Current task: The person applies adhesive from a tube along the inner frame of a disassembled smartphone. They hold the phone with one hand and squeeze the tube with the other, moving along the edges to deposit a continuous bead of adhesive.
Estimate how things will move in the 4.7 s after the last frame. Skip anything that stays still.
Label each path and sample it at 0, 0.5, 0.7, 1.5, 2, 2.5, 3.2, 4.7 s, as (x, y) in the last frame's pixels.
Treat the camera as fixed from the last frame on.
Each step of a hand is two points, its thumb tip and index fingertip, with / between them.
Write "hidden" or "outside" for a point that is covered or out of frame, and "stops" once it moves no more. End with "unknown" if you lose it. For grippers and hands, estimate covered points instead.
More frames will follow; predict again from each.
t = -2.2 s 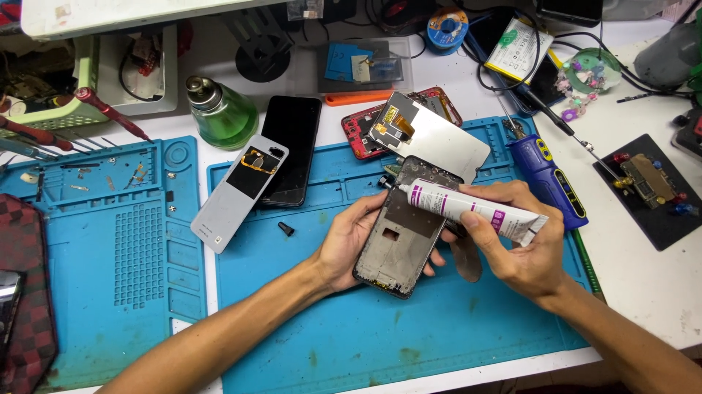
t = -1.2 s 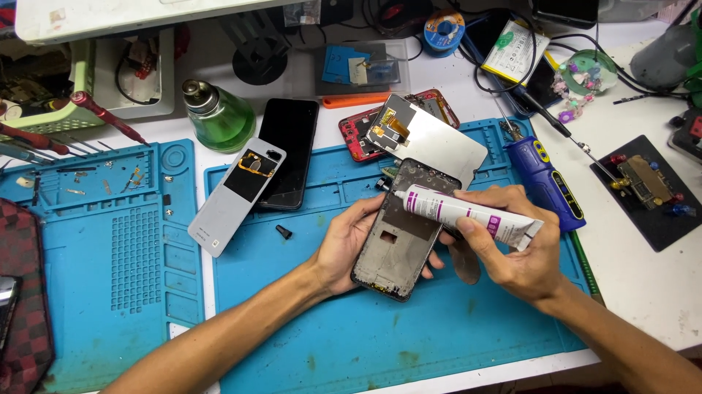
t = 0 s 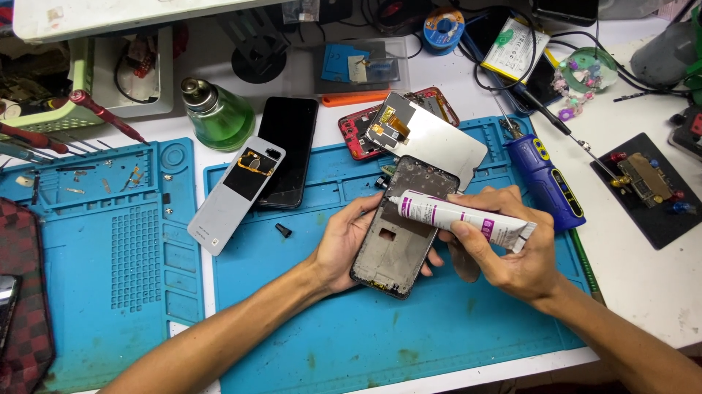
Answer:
white and purple adhesive tube: (463, 220) (462, 222) (462, 222) (460, 223) (450, 239) (447, 241) (459, 223) (453, 231)
left hand: (382, 196)/(431, 212) (382, 195)/(429, 210) (382, 194)/(430, 210) (380, 195)/(428, 211) (376, 195)/(418, 210) (378, 195)/(416, 211) (381, 194)/(427, 208) (379, 194)/(427, 210)
right hand: (457, 221)/(457, 199) (454, 226)/(454, 204) (455, 225)/(454, 205) (454, 225)/(452, 203) (443, 243)/(439, 221) (442, 245)/(437, 224) (453, 228)/(452, 206) (447, 234)/(442, 211)

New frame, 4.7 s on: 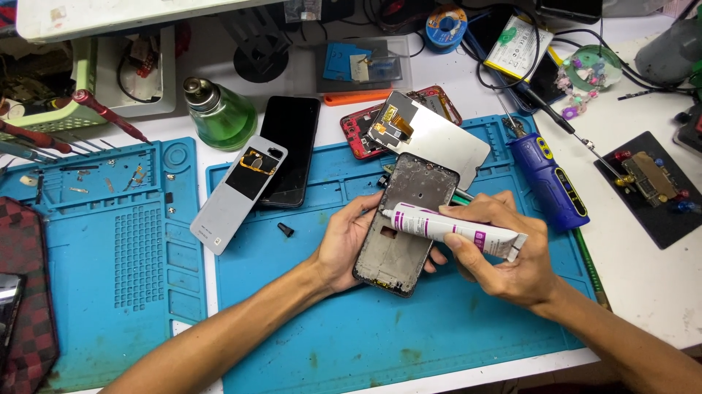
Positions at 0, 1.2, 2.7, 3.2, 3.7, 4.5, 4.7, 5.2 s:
disassembled smartphone frame: (406, 225) (406, 227) (417, 279) (413, 248) (436, 227) (430, 222) stops
white and purple adhesive tube: (456, 231) (515, 185) (544, 159) (507, 194) (520, 192) (436, 240) stops
left hand: (382, 194)/(430, 209) (385, 185)/(448, 215) (429, 253)/(442, 228) (406, 216)/(384, 193) (405, 215)/(404, 178) (380, 180)/(418, 171) stops
right hand: (449, 234)/(445, 210) (508, 190)/(514, 167) (548, 163)/(553, 141) (501, 205)/(509, 174) (513, 202)/(518, 172) (431, 248)/(429, 224) stops

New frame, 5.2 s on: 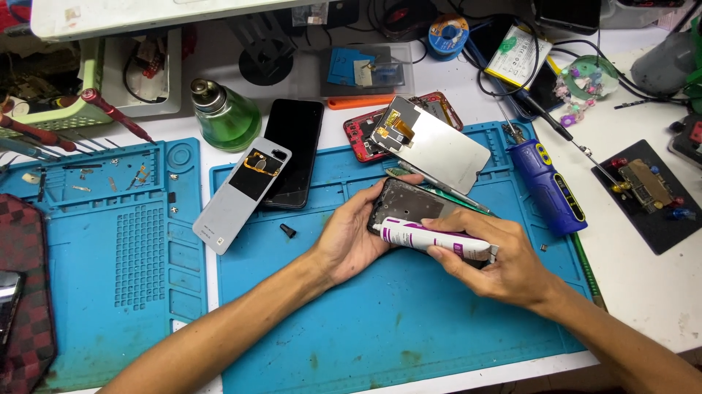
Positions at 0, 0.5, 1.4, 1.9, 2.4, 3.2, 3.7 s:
white and purple adhesive tube: (437, 240) (443, 231) (442, 233) (441, 235) (440, 237) (438, 240) (456, 224)
right hand: (432, 249)/(431, 228) (438, 239)/(437, 218) (438, 241)/(434, 220) (436, 241)/(433, 222) (437, 243)/(434, 224) (433, 248)/(430, 229) (450, 235)/(449, 211)

